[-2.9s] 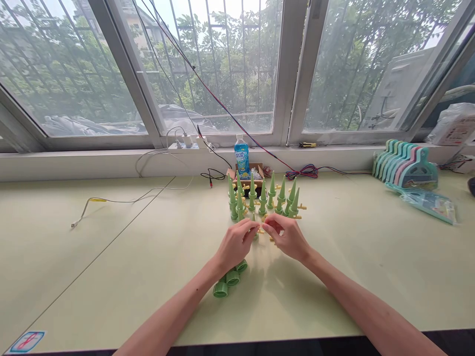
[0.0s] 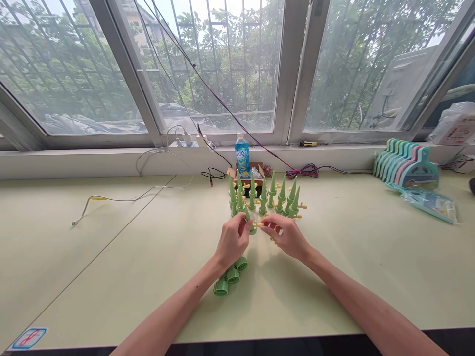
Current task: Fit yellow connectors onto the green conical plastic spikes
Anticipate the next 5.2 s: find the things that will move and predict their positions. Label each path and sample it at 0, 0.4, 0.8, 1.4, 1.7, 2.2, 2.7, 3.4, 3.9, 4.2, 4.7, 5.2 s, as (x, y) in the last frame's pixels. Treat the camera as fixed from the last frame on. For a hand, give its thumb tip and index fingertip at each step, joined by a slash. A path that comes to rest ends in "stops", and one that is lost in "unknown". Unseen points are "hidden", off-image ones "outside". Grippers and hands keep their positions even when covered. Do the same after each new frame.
left hand: (252, 221)/(248, 228) (254, 222)/(252, 228) (259, 228)/(259, 229) (261, 229)/(258, 235) (259, 228)/(256, 234) (260, 230)/(258, 235) (259, 228)/(256, 235) (259, 228)/(257, 233) (261, 230)/(256, 238) (260, 231)/(256, 239) (259, 228)/(258, 231) (259, 229)/(259, 231)
right hand: (263, 226)/(261, 227) (263, 226)/(262, 227) (266, 222)/(267, 231) (265, 221)/(268, 233) (263, 226)/(262, 228) (265, 222)/(270, 238) (264, 224)/(264, 229) (262, 226)/(263, 228) (264, 225)/(272, 236) (265, 223)/(276, 237) (262, 227)/(262, 230) (264, 228)/(277, 237)

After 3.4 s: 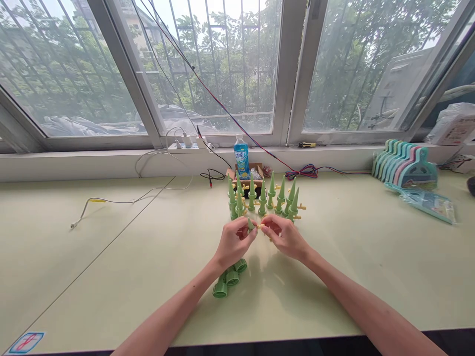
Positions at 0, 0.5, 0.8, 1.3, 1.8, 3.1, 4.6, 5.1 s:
left hand: (258, 229)/(257, 234) (260, 232)/(255, 239) (260, 232)/(256, 240) (258, 229)/(257, 233) (258, 231)/(259, 232) (254, 231)/(247, 238) (240, 225)/(229, 240) (225, 261)/(225, 254)
right hand: (262, 227)/(262, 229) (264, 226)/(272, 237) (264, 224)/(275, 238) (262, 228)/(262, 232) (264, 229)/(276, 238) (267, 220)/(276, 232) (282, 232)/(267, 229) (282, 229)/(273, 231)

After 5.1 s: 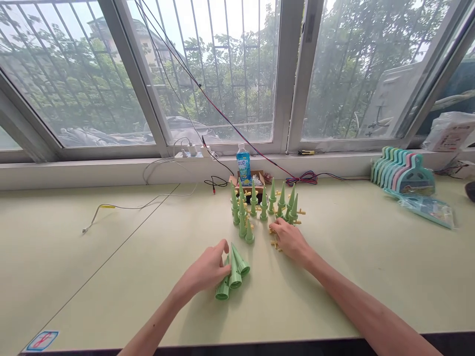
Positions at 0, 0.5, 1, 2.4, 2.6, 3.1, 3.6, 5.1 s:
green conical plastic spike: (223, 285) (228, 262) (264, 231) (259, 235) (256, 232) (256, 231) (256, 233) (255, 229)
yellow plastic connector: (272, 232) (272, 231) (268, 236) (265, 228) (265, 226) (263, 229) (263, 229) (262, 233)
left hand: (228, 265)/(228, 259) (231, 243)/(230, 241) (263, 231)/(262, 220) (263, 232)/(256, 240) (260, 229)/(253, 238) (259, 227)/(250, 238) (259, 227)/(251, 237) (260, 232)/(255, 236)
right hand: (284, 234)/(275, 236) (270, 232)/(272, 234) (272, 241)/(272, 243) (270, 224)/(264, 227) (271, 224)/(265, 226) (269, 227)/(264, 229) (269, 227)/(264, 230) (265, 233)/(267, 241)

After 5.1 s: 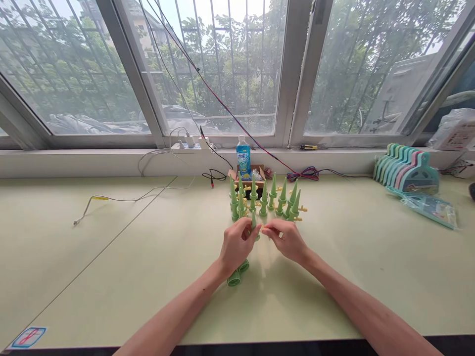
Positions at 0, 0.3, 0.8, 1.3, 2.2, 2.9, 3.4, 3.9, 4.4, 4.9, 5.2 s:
green conical plastic spike: (255, 225) (256, 225) (261, 225) (261, 227) (267, 224) (264, 223) (262, 226) (263, 228) (262, 226) (263, 224) (264, 222)
yellow plastic connector: (261, 229) (264, 229) (269, 227) stops
left hand: (259, 228)/(254, 232) (260, 229)/(256, 233) (254, 225)/(256, 227) (262, 227)/(255, 239) (261, 227)/(261, 225) (265, 231)/(261, 234) (263, 231)/(266, 223) (261, 227)/(260, 233) (265, 231)/(264, 233) (264, 232)/(264, 233) (257, 224)/(257, 228)
right hand: (264, 229)/(266, 237) (266, 226)/(272, 242) (272, 220)/(275, 233) (272, 222)/(272, 230) (275, 218)/(277, 232) (273, 221)/(276, 233) (272, 219)/(278, 235) (271, 221)/(273, 231) (272, 221)/(277, 235) (272, 220)/(279, 237) (273, 219)/(275, 232)

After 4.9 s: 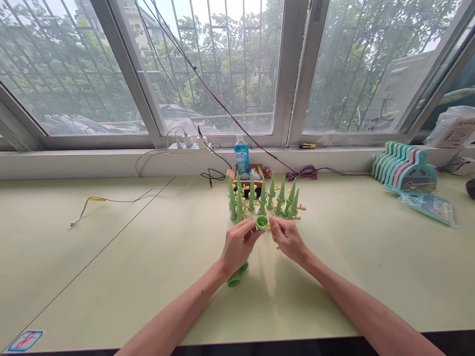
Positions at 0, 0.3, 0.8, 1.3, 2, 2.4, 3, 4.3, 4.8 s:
left hand: (263, 231)/(263, 232) (256, 223)/(256, 227) (261, 225)/(261, 225) (262, 232)/(268, 226) stops

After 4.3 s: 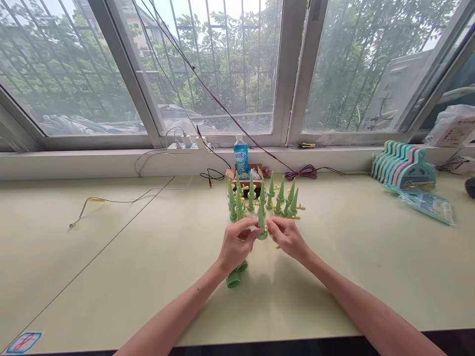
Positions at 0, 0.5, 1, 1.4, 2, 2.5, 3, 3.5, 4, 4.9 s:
left hand: (263, 231)/(263, 228) (262, 230)/(268, 227) (258, 226)/(263, 224) (259, 226)/(261, 229) (263, 229)/(260, 242) (262, 228)/(259, 243) (263, 227)/(260, 243) (264, 229)/(261, 243) (261, 224)/(262, 241) (264, 235)/(260, 238)
right hand: (268, 221)/(276, 236) (267, 219)/(276, 234) (266, 222)/(274, 236) (265, 226)/(273, 238) (265, 234)/(276, 241) (262, 233)/(275, 242) (259, 236)/(274, 245) (259, 237)/(270, 248) (260, 235)/(274, 247) (273, 216)/(279, 228)

